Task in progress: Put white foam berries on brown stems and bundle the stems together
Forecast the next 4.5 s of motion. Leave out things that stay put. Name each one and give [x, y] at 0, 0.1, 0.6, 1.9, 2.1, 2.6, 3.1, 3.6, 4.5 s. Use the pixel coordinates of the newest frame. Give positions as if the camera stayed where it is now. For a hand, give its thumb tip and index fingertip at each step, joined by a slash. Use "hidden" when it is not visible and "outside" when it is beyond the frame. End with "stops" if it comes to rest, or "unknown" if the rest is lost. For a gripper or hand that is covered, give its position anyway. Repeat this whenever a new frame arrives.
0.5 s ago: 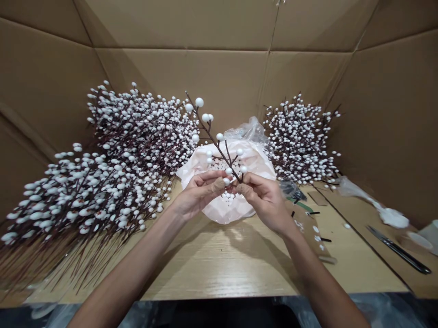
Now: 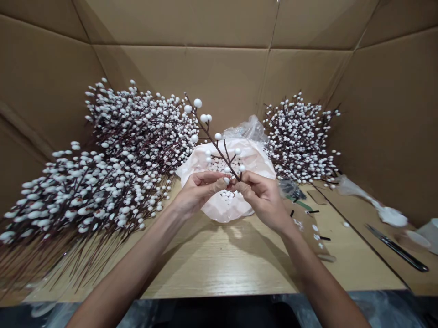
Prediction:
brown stem with white berries: [221, 152] [222, 151] [221, 151] [220, 152] [220, 152] [235, 139] [242, 140] [228, 141] [238, 89]
white foam berry: [227, 180] [227, 180] [227, 180] [230, 181] [230, 181] [230, 172] hidden hidden hidden
left hand: [228, 183]/[226, 177] [229, 183]/[226, 176] [230, 182]/[225, 177] [232, 183]/[228, 179] [232, 183]/[228, 179] [227, 181]/[221, 172] [244, 200]/[240, 195] [242, 199]/[243, 202] [214, 178]/[220, 172]
right hand: [236, 186]/[246, 195] [236, 186]/[245, 195] [236, 184]/[247, 196] [236, 184]/[245, 194] [235, 184]/[244, 194] [239, 178]/[235, 183] [231, 175]/[236, 176] [225, 146]/[225, 136] [224, 105]/[226, 107]

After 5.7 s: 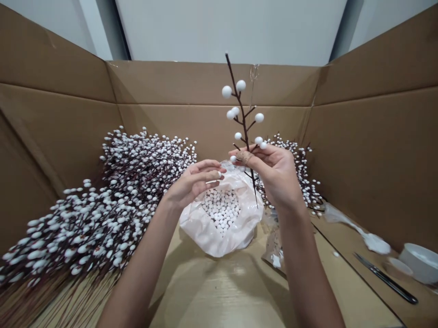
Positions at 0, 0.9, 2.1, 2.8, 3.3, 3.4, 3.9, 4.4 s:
brown stem with white berries: [246, 138] [219, 147] [221, 148] [216, 151] [216, 151] [215, 151] [217, 150] [244, 155]
white foam berry: [221, 176] [212, 159] [214, 159] [216, 162] [217, 163] [216, 163] [218, 164] hidden
left hand: [218, 177]/[220, 167] [208, 162]/[207, 150] [211, 165]/[206, 150] [212, 167]/[208, 155] [213, 168]/[210, 157] [213, 167]/[210, 158] [216, 168]/[212, 156] [236, 209]/[240, 192]
right hand: [240, 153]/[236, 153] [224, 171]/[225, 170] [226, 167]/[220, 169] [224, 172]/[221, 175] [227, 172]/[230, 182] [227, 172]/[231, 183] [224, 171]/[224, 177] [236, 150]/[237, 152]

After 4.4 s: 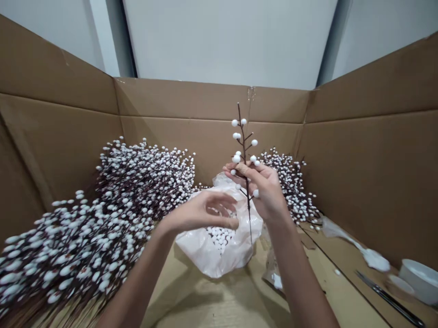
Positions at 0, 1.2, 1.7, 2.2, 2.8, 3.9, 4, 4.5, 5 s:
brown stem with white berries: [246, 170] [253, 178] [253, 176] [250, 178] [244, 182] [234, 191] [234, 192] [234, 194] [234, 198]
white foam berry: hidden hidden hidden hidden [223, 193] [213, 177] [214, 177] [214, 180] [214, 181]
left hand: [237, 224]/[241, 206] [251, 228]/[253, 236] [209, 220]/[213, 225] [216, 222]/[220, 222] [220, 190]/[222, 185] [209, 181]/[209, 164] [209, 181]/[209, 164] [212, 183]/[210, 172] [215, 183]/[211, 174]
right hand: [238, 165]/[238, 167] [254, 163]/[251, 164] [250, 160]/[245, 165] [246, 162]/[240, 168] [238, 169]/[234, 175] [226, 184]/[221, 184] [226, 184]/[221, 185] [227, 186]/[219, 187] [227, 188]/[219, 190]

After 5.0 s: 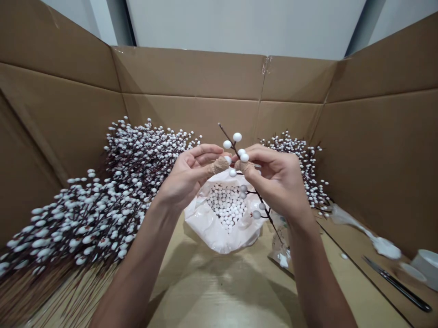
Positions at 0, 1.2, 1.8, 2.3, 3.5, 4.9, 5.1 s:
brown stem with white berries: [250, 179] [243, 177] [206, 192] [196, 198] [192, 204] [205, 203] [204, 202]
left hand: [230, 162]/[224, 152] [228, 158]/[222, 147] [202, 146]/[208, 145] [199, 153]/[202, 155] [204, 165]/[210, 174] [231, 180]/[232, 183] [231, 179]/[233, 182]
right hand: [241, 168]/[233, 169] [234, 163]/[225, 162] [203, 176]/[198, 185] [214, 200]/[209, 201] [223, 192]/[217, 184] [243, 156]/[241, 160] [242, 155]/[240, 161]

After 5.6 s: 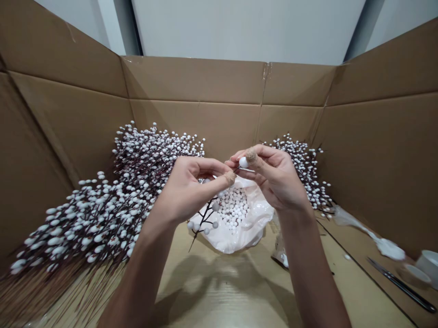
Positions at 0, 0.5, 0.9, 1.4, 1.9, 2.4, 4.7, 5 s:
brown stem with white berries: [211, 200] [211, 199] [209, 200] [211, 200] [211, 201] [164, 204] hidden hidden
white foam berry: [243, 162] [239, 162] [236, 160] [234, 160] [233, 162] [174, 147] hidden hidden
left hand: [235, 177]/[238, 181] [232, 174]/[239, 172] [233, 173]/[240, 169] [234, 169]/[239, 168] [232, 170]/[238, 167] [178, 164]/[184, 166] [243, 224]/[237, 229] [228, 231]/[225, 233]
right hand: [246, 154]/[243, 160] [241, 153]/[239, 160] [238, 153]/[236, 158] [235, 155]/[236, 159] [232, 156]/[234, 160] [202, 218]/[202, 199] outside [340, 219]/[338, 228]

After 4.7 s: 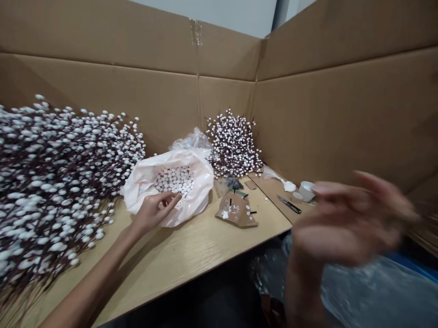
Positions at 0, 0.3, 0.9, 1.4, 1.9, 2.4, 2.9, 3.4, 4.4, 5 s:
brown stem with white berries: hidden hidden hidden hidden hidden hidden [246, 127] [192, 139] [166, 181] [167, 181]
left hand: [180, 198]/[178, 204] [169, 208]/[168, 211] [175, 214]/[177, 208] [174, 212]/[177, 208] [172, 211]/[176, 206] [172, 211]/[175, 208] [171, 210]/[174, 209] [159, 203]/[156, 208] [180, 218]/[181, 222] [180, 219]/[183, 218]
right hand: [315, 181]/[302, 169] [258, 175]/[257, 181] [263, 167]/[259, 170] [240, 154]/[240, 153] [247, 142]/[247, 145] [247, 134]/[247, 135] [246, 121]/[244, 121] [194, 140]/[181, 145] [183, 185]/[184, 191] [179, 195]/[180, 197]

